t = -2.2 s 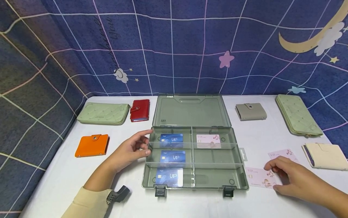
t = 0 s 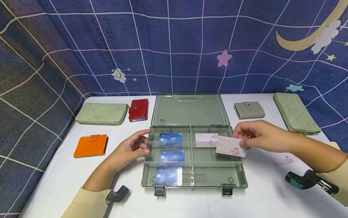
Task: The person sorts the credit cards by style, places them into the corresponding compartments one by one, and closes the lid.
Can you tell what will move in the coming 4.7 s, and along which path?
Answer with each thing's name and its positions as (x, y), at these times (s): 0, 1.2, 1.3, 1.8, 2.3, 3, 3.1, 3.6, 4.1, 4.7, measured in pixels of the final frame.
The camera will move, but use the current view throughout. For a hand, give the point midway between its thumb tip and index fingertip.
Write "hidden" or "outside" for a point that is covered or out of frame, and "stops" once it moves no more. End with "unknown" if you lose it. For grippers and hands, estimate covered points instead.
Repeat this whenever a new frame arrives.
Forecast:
pink VIP card: (231, 147) (213, 158) (213, 158) (212, 158) stops
right hand: (235, 142) (216, 156) (216, 156) (215, 155) (217, 154) (252, 141) (259, 143) (270, 152) (270, 156) (271, 156)

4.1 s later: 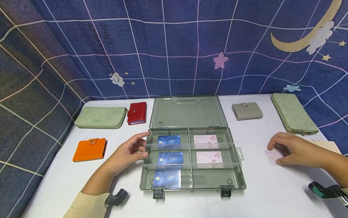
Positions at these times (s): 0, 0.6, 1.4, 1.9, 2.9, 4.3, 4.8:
pink VIP card: (277, 156) (277, 156) (284, 158) (287, 156) (234, 164) (217, 183) (217, 182)
right hand: (268, 156) (269, 156) (276, 150) (277, 145) (229, 155) (212, 174) (215, 177)

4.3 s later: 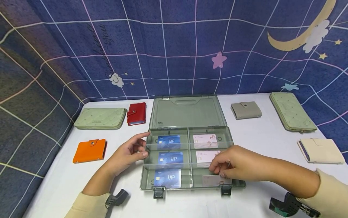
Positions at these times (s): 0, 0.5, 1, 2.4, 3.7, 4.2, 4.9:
pink VIP card: (216, 180) (217, 178) (209, 162) stops
translucent green compartment box with lid: (191, 155) (191, 155) (191, 155) (190, 154) (189, 142) (189, 141) (189, 144)
left hand: (146, 144) (146, 144) (146, 144) (148, 124) (147, 113) (141, 111) (141, 125)
right hand: (212, 173) (215, 175) (222, 161) (220, 119) (221, 110) (224, 107) (229, 122)

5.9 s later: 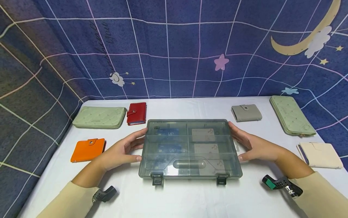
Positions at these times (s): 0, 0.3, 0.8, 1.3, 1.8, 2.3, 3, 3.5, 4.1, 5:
translucent green compartment box with lid: (190, 148) (190, 147) (191, 143) (192, 135) stops
left hand: (142, 144) (144, 158) (147, 158) (150, 149) (154, 152) (158, 159) (158, 159) (157, 156) (157, 153) (157, 151)
right hand: (229, 139) (231, 151) (229, 150) (228, 141) (210, 139) (164, 156) (160, 155) (160, 153) (161, 150) (162, 149)

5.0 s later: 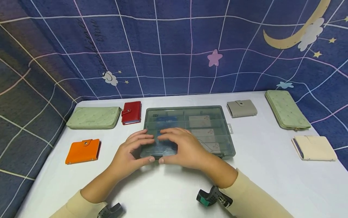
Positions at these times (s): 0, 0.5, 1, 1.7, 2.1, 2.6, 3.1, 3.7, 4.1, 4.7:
left hand: (152, 150) (165, 149) (199, 156) (213, 158) (214, 157) (214, 157) (213, 152) stops
right hand: (156, 148) (180, 148) (211, 152) (213, 153) (214, 152) (214, 152) (214, 151) (215, 148) stops

